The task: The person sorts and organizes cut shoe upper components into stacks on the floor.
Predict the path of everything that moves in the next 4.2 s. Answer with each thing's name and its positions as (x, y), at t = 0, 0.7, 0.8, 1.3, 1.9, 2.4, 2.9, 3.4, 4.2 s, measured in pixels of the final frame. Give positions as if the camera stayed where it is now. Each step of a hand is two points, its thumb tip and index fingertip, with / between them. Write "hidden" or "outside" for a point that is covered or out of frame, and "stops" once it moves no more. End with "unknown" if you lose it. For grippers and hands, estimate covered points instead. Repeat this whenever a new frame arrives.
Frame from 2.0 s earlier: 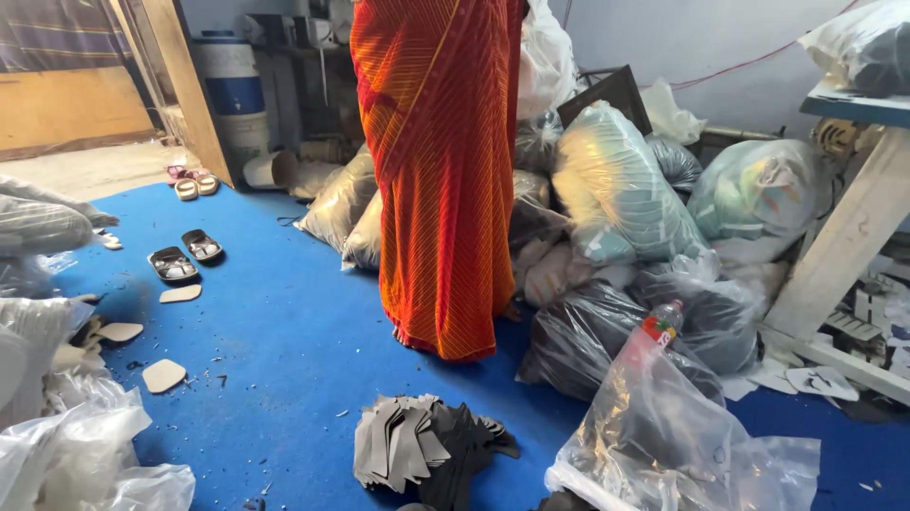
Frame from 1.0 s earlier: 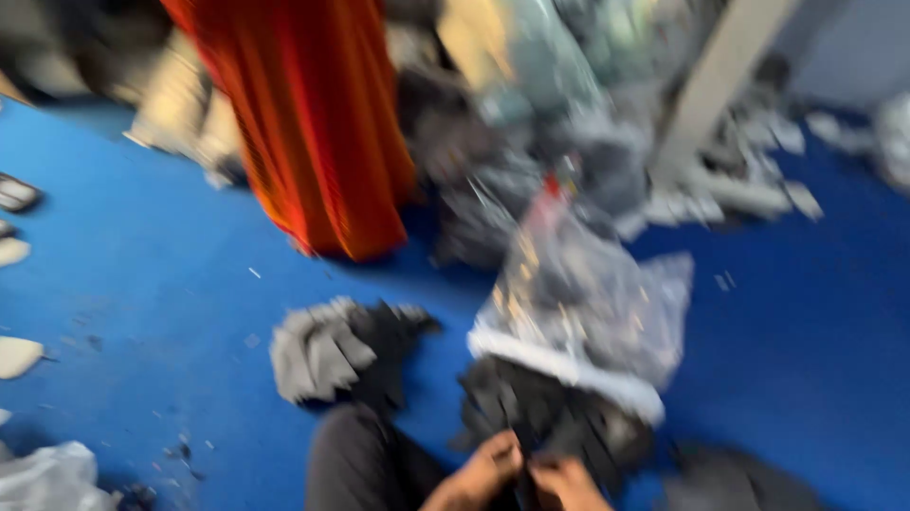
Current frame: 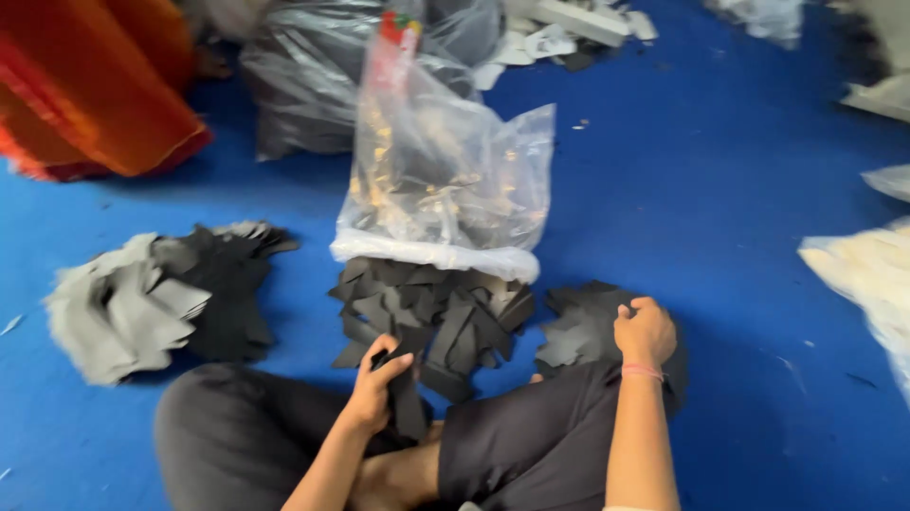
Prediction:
small stack of black shoe pieces: (401, 380) (378, 372) (376, 369) (400, 376) (395, 367) (381, 366) (387, 376) (381, 381) (404, 384)
black cut shoe piece: hidden hidden hidden (420, 363) (457, 373) (616, 336) (615, 341) (615, 341) hidden
left hand: (407, 359)/(396, 357) (356, 336)/(367, 324) (370, 339)/(372, 325) (409, 359)/(405, 336) (413, 355)/(403, 358) (379, 348)/(369, 314) (397, 347)/(391, 335) (391, 352)/(388, 349) (410, 370)/(406, 342)
right hand: (616, 312)/(626, 310) (451, 352)/(441, 346) (461, 347)/(454, 343) (443, 361)/(440, 360) (470, 341)/(472, 342) (641, 316)/(648, 321) (488, 344)/(495, 324) (468, 338)/(471, 322) (431, 388)/(431, 393)

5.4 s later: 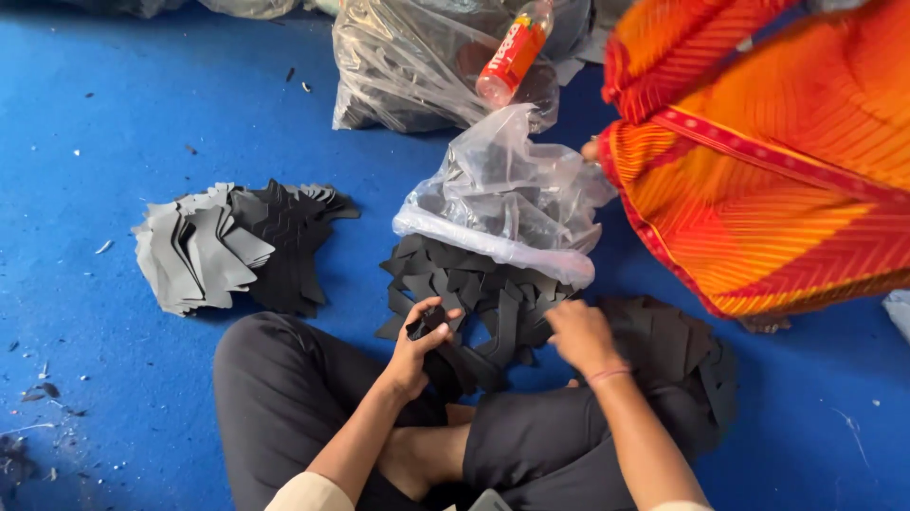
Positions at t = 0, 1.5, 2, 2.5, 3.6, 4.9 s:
black cut shoe piece: hidden (467, 335) (473, 347) (490, 335) hidden hidden
left hand: (445, 332)/(438, 304) (462, 338)/(461, 317) (466, 346)/(463, 338) (450, 334)/(443, 336) (457, 330)/(457, 325) (462, 347)/(463, 325)
right hand: (553, 338)/(552, 318) (461, 355)/(466, 332) (460, 361)/(465, 342) (478, 342)/(483, 331) (521, 339)/(534, 319) (466, 346)/(470, 340)

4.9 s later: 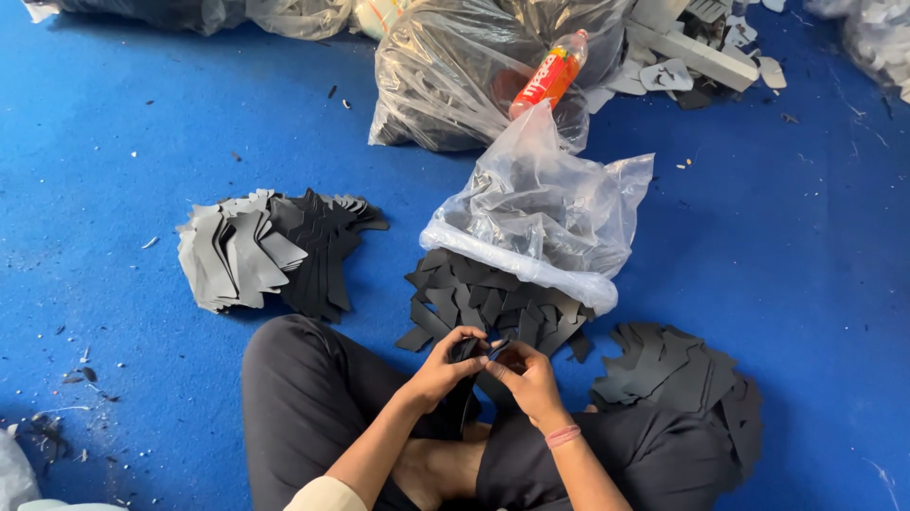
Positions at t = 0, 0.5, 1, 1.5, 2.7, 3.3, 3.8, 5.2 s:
small stack of black shoe pieces: (466, 366) (465, 367) (465, 366) (466, 380) (474, 375) (267, 259) (214, 271) (280, 272)
black cut shoe piece: (492, 358) (485, 367) (483, 369) (670, 353) (662, 368) hidden hidden hidden
left hand: (483, 363)/(485, 341) (485, 362)/(481, 339) (487, 369)/(481, 345) (461, 370)/(475, 321) (455, 344)/(472, 340) (284, 252)/(262, 236) (166, 239)/(152, 231) (417, 304)/(420, 325)
right hand: (487, 363)/(491, 357) (494, 357)/(491, 345) (490, 363)/(491, 364) (684, 334)/(688, 329) (450, 399)/(476, 367) (456, 396)/(483, 353) (458, 396)/(477, 360) (520, 253)/(548, 229)

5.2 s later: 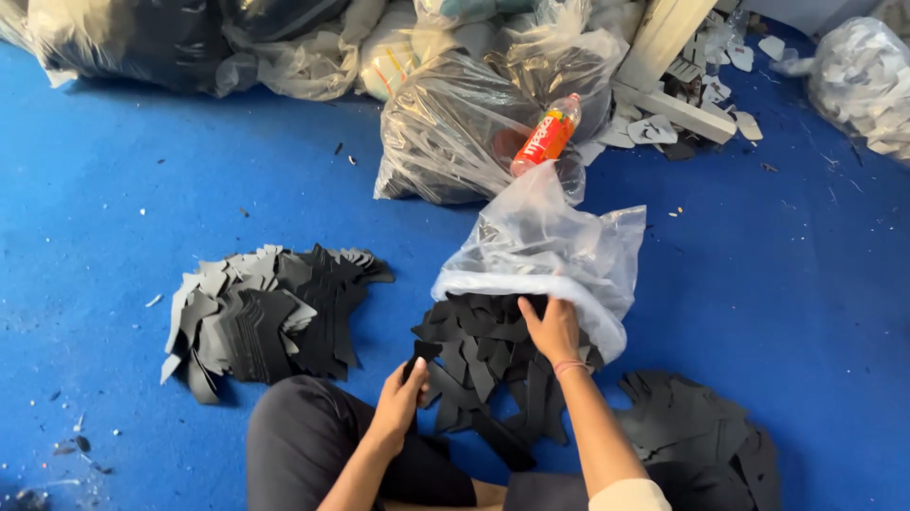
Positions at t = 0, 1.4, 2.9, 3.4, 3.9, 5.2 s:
clear plastic bag: (543, 263) (551, 278) outside hidden hidden hidden
black shoe piece with flared tip: (424, 355) (489, 160) outside (455, 319) (387, 350) (396, 366)
left hand: (422, 361)/(426, 383) (517, 192)/(503, 183) outside (451, 315)/(470, 321) (387, 344)/(407, 350) (398, 366)/(418, 380)
right hand: (522, 303)/(548, 279) (511, 433)/(531, 409) (752, 346)/(821, 351) (827, 502)/(863, 482) (652, 401)/(646, 382) (475, 341)/(455, 312)

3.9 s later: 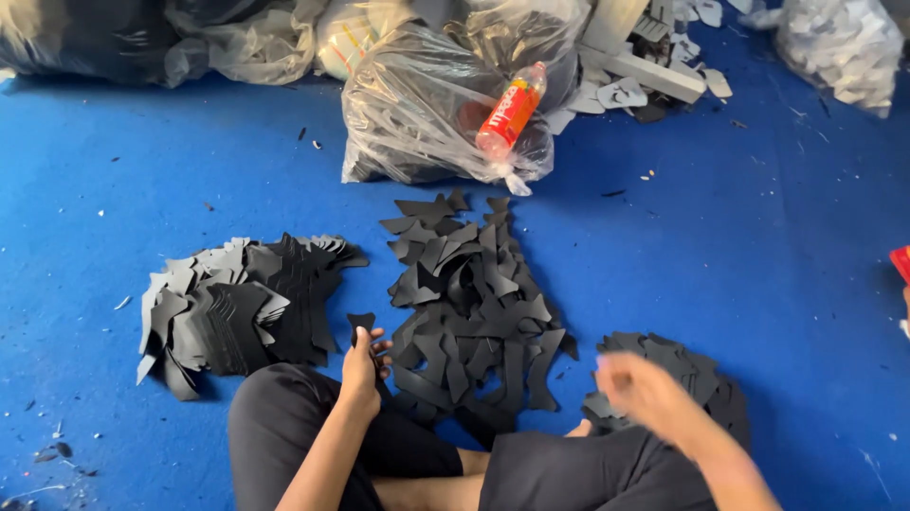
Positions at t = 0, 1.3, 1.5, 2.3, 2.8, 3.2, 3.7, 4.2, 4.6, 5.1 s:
loose heap of black shoe pieces: (472, 312) (440, 310) (450, 323) (450, 317) (449, 292) (451, 314) (467, 339) (467, 332) (486, 331) (467, 314)
black shoe piece with flared tip: (363, 334) (372, 350) (369, 347) (389, 362) (393, 356) (380, 342) (373, 365) (397, 353) (399, 343) hidden
left hand: (362, 328)/(383, 333) (374, 349)/(395, 362) (370, 346)/(394, 356) (394, 371)/(407, 378) (396, 362)/(411, 370) (387, 346)/(407, 352) (383, 364)/(402, 368) (400, 357)/(418, 364) (404, 350)/(410, 353) (408, 378)/(404, 369)
right hand: (620, 369)/(617, 352) (448, 321)/(429, 293) (460, 350)/(431, 326) (476, 269)/(516, 248) (479, 260)/(484, 248) (449, 297)/(464, 280) (518, 382)/(555, 326) (496, 374)/(532, 337) (520, 346)/(529, 316) (480, 304)/(496, 278)

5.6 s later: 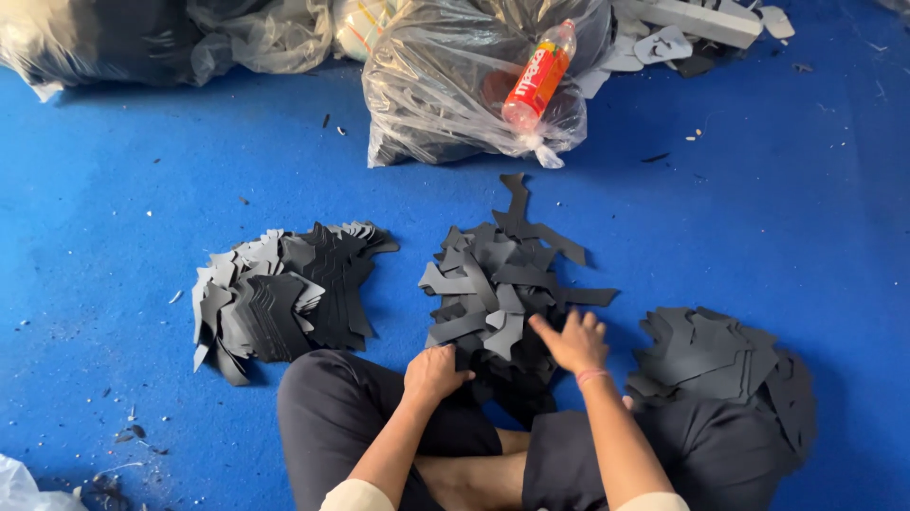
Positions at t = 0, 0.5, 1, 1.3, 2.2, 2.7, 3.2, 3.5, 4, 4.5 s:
loose heap of black shoe pieces: (500, 301) (494, 298) (503, 316) (508, 314) (508, 284) (502, 299) (506, 322) (502, 326) (498, 312) (509, 312)
left hand: (472, 378)/(448, 357) (491, 362)/(466, 359) (498, 368)/(502, 372) (504, 349)/(499, 346) (470, 276)/(439, 268) (494, 281)/(452, 260) (499, 313)/(463, 283) (488, 333)/(452, 288) (475, 390)/(493, 329) (477, 374)/(490, 317)
right hand: (537, 316)/(579, 309) (516, 384)/(547, 330) (517, 412)/(542, 361) (518, 394)/(546, 338) (517, 245)/(552, 212) (493, 266)/(506, 241) (504, 298)/(518, 272) (561, 312)/(573, 282) (537, 400)/(544, 319) (514, 400)/(542, 384)

